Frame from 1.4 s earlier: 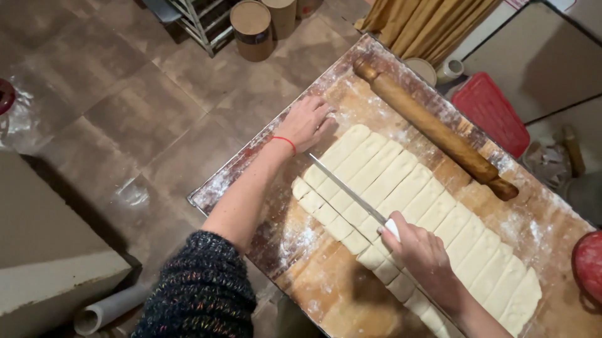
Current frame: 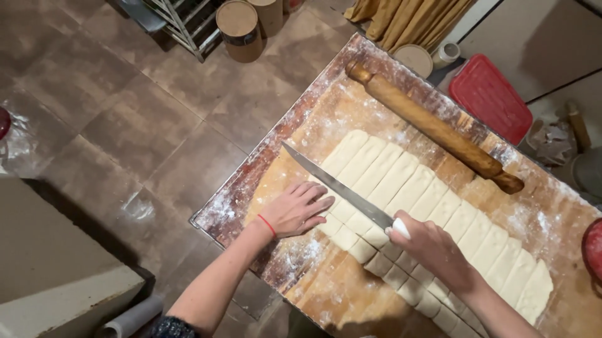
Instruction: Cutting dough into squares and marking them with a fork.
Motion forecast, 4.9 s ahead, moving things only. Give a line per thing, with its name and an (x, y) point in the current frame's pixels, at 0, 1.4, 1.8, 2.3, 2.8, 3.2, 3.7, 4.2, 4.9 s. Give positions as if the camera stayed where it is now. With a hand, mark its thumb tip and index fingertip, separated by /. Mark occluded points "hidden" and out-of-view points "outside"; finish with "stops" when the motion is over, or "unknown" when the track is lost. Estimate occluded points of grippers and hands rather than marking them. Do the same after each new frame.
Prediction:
long knife with white handle: (359, 203) (441, 277) (435, 267) (444, 271) (475, 293) outside (517, 332) (514, 322) (520, 311)
left hand: (325, 215)/(328, 198) (422, 205)/(414, 177) (433, 203)/(425, 175) (432, 314)/(446, 284) (432, 314)/(445, 284) (443, 313)/(448, 284) (513, 277)/(510, 244) outside outside
right hand: (390, 232)/(397, 229) (470, 314)/(477, 294) (464, 295)/(470, 283) (470, 302)/(478, 286) (506, 325)/(513, 307) outside outside outside outside

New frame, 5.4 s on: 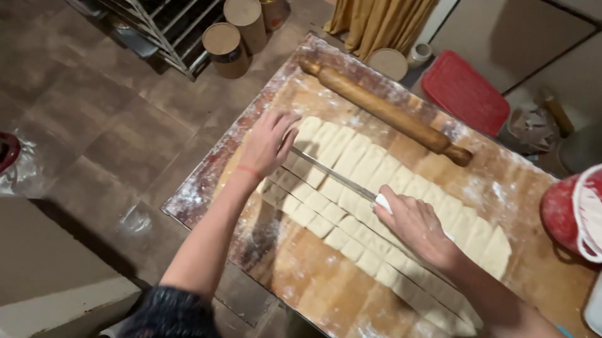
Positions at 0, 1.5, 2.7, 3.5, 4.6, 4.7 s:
long knife with white handle: (356, 188) (342, 189) (398, 216) (416, 234) (438, 249) (449, 258)
left hand: (298, 135)/(300, 120) (308, 115)/(302, 100) (300, 190)/(308, 169) (394, 173)/(391, 144) (408, 275)/(421, 245) (409, 275)/(422, 245)
right hand: (378, 209)/(388, 201) (360, 205)/(366, 194) (430, 239)/(434, 224) (439, 263)/(448, 245) (463, 273)/(473, 263) (478, 286)/(487, 275)

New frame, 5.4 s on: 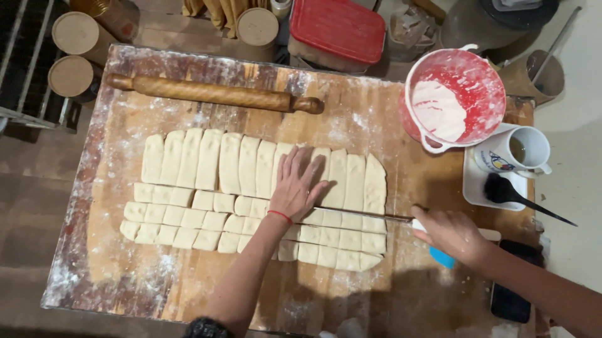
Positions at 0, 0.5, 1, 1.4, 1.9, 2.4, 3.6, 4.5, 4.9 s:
long knife with white handle: (388, 217) (382, 209) (396, 214) (443, 219) (245, 178) (190, 168) (209, 172) (187, 168) (289, 181)
left hand: (327, 184)/(321, 158) (355, 213)/(352, 199) (380, 258)/(381, 228) (366, 265)/(367, 231) (96, 164)/(86, 146) (102, 114)/(100, 104) (115, 115)/(106, 101) (141, 198)/(140, 173) (146, 196)/(145, 173)
right hand: (415, 232)/(418, 210) (408, 220)/(409, 208) (428, 228)/(432, 214) (492, 245)/(494, 223) (273, 192)/(281, 177) (211, 179)/(213, 163) (228, 181)/(237, 171) (209, 179)/(208, 158) (319, 199)/(322, 175)

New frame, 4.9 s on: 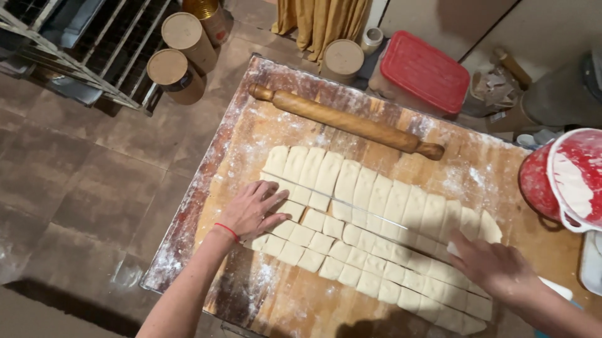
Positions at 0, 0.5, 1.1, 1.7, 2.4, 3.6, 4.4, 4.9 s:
long knife with white handle: (412, 231) (417, 231) (416, 228) (432, 237) (496, 272) (442, 246) (364, 175) (340, 214)
rounded corner piece of dough: (277, 158) (277, 158) (277, 158) (277, 158) (277, 158) (277, 158) (268, 154) (210, 201)
small square piece of dough: (273, 170) (273, 170) (273, 170) (273, 170) (273, 170) (273, 170) (263, 168) (226, 199)
left hand: (286, 216)/(286, 192) (377, 177)/(369, 149) (405, 224)/(405, 203) (403, 272)/(409, 241) (464, 235)/(457, 206) (363, 222)/(367, 204) (267, 151)/(267, 141) (217, 203)/(208, 193)
right hand: (450, 259)/(452, 234) (447, 254)/(446, 230) (440, 245)/(448, 233) (460, 257)/(475, 249) (530, 297)/(538, 274) (471, 265)/(476, 246) (384, 202)/(397, 192) (373, 253)/(382, 236)

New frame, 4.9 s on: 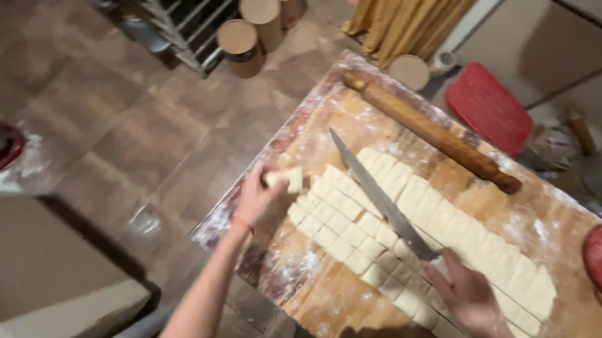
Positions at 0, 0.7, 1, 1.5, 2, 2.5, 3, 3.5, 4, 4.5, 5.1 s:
long knife with white handle: (400, 223) (314, 287) (312, 289) (300, 289) (313, 297) (377, 263) (423, 206) (415, 202) (413, 206) (407, 199) (455, 231)
rounded corner piece of dough: (277, 178) (250, 253) (249, 253) (248, 253) (240, 251) (241, 247) hidden hidden hidden hidden hidden
small square piece of dough: (293, 180) (256, 241) (255, 242) (253, 242) (266, 249) stops
left hand: (285, 182)/(278, 170) (253, 267)/(232, 251) (253, 266)/(232, 252) (251, 265)/(231, 251) (249, 262)/(228, 250) (255, 249)/(234, 234) (372, 128)/(367, 108) (371, 128)/(362, 114) (373, 126)/(363, 108) (379, 179)/(380, 159) (365, 185)/(374, 167)
right hand: (429, 269)/(439, 255) (346, 317)/(348, 297) (340, 319)/(345, 299) (324, 319)/(333, 313) (336, 325)/(345, 319) (409, 298)/(407, 291) (442, 222)/(449, 216) (435, 222)/(441, 212) (432, 228)/(434, 207) (429, 213)/(428, 201) (480, 254)/(480, 235)

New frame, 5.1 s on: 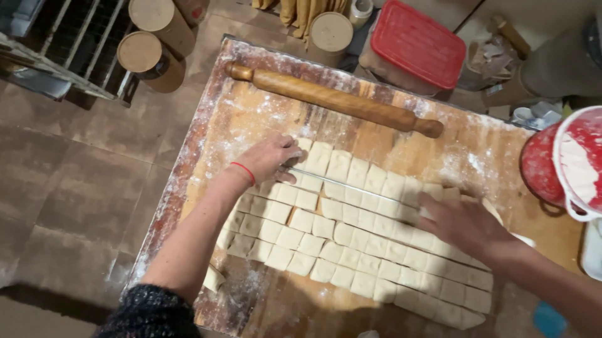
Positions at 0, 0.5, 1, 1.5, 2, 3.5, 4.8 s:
long knife with white handle: (395, 202) (458, 223) (447, 220) (451, 215) (453, 223) (493, 239) hidden
left hand: (293, 182)/(297, 159) (390, 180)/(386, 158) (417, 162)/(407, 133) (447, 228)/(435, 216) (459, 275)/(464, 239) (489, 253)/(489, 219) (445, 228)/(447, 212)
right hand: (421, 220)/(420, 199) (489, 245)/(486, 222) (474, 239)/(480, 223) (474, 229)/(476, 214) (477, 239)/(488, 225) (518, 255)/(530, 243) unknown

